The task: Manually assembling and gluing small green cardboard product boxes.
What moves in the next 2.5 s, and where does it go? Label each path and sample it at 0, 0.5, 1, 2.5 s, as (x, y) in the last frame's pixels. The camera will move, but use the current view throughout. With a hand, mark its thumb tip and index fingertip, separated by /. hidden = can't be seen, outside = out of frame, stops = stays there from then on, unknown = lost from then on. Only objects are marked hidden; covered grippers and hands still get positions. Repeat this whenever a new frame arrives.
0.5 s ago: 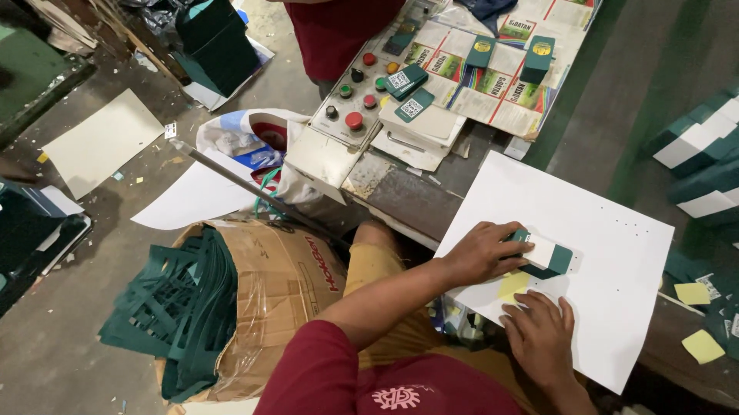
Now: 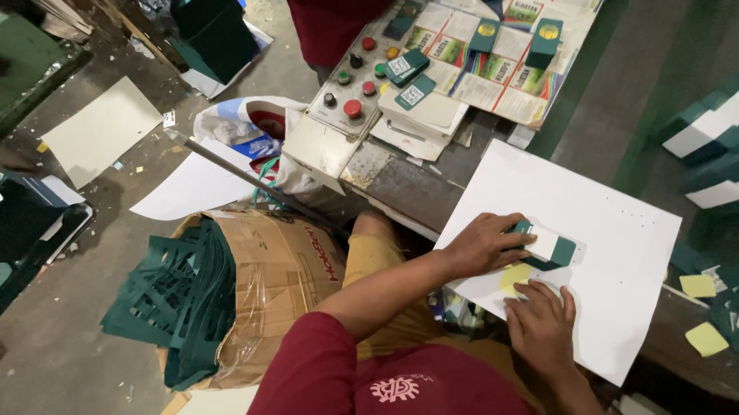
left hand: (523, 261)/(535, 239) (519, 266)/(531, 244) (520, 266)/(530, 243) (524, 257)/(519, 219)
right hand: (508, 311)/(507, 301) (524, 299)/(530, 295) (533, 261)/(540, 263) (531, 251)/(556, 238)

